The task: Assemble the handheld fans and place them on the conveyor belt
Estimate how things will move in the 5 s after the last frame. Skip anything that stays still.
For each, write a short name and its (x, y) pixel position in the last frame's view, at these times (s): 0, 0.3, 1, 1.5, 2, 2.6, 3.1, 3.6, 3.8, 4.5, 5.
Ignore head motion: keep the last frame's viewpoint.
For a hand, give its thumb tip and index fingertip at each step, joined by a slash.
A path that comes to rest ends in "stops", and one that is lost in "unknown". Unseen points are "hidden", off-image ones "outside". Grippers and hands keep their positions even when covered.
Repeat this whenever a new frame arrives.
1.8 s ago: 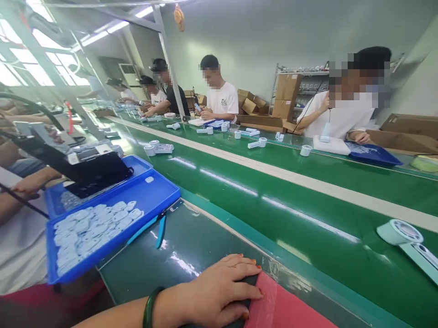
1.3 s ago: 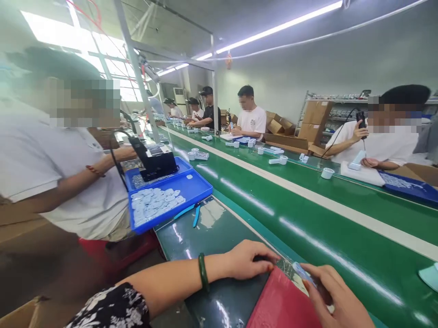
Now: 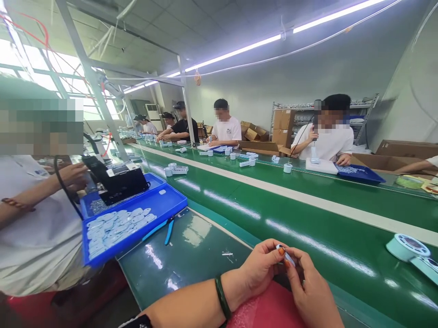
left hand: (286, 252)/(284, 253) (287, 253)/(287, 253) (294, 262)/(292, 256) stops
right hand: (287, 262)/(282, 253) (286, 262)/(278, 252) (285, 265)/(275, 256) (285, 265)/(274, 255) (285, 265)/(274, 260) (285, 265)/(274, 256) (285, 265)/(274, 258) stops

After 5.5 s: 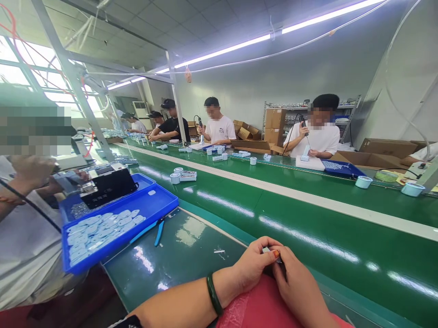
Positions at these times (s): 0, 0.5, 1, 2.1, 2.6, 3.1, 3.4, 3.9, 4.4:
light blue handheld fan body: (184, 178) (184, 178) (184, 178) (184, 178) (197, 177) (229, 218) (307, 320) outside outside
small light blue fan cover with black oval: (270, 252) (271, 253) (270, 253) (289, 318) (296, 306) (304, 293) (342, 318) (304, 324) outside
left hand: (282, 254)/(282, 250) (282, 253)/(281, 250) (282, 254)/(281, 250) (252, 218)/(256, 220) (193, 180)/(191, 176) unknown
right hand: (275, 259)/(266, 254) (276, 259)/(266, 256) (275, 259)/(265, 253) (290, 319)/(288, 311) unknown

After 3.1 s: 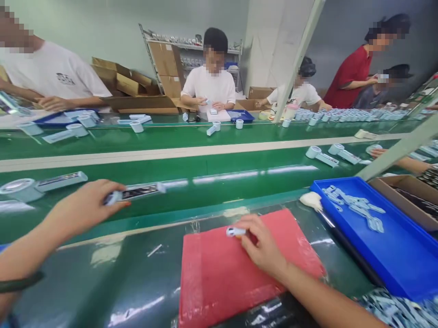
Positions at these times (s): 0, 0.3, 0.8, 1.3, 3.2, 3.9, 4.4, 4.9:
light blue handheld fan body: (142, 224) (240, 256) (250, 263) (257, 274) (246, 170) stops
light blue handheld fan body: (42, 186) (42, 186) (42, 186) (42, 186) hidden hidden (224, 243) (216, 245)
small light blue fan cover with black oval: (236, 232) (258, 229) (241, 248) (251, 259) (249, 175) stops
small light blue fan cover with black oval: hidden hidden hidden hidden (310, 196) (287, 233) (283, 239) (254, 251)
right hand: (241, 235)/(234, 231) (264, 235)/(259, 224) (245, 252)/(242, 248) (246, 269)/(238, 241) (315, 203)/(311, 191) (292, 235)/(285, 232) (288, 244)/(281, 242) (261, 256)/(258, 252)

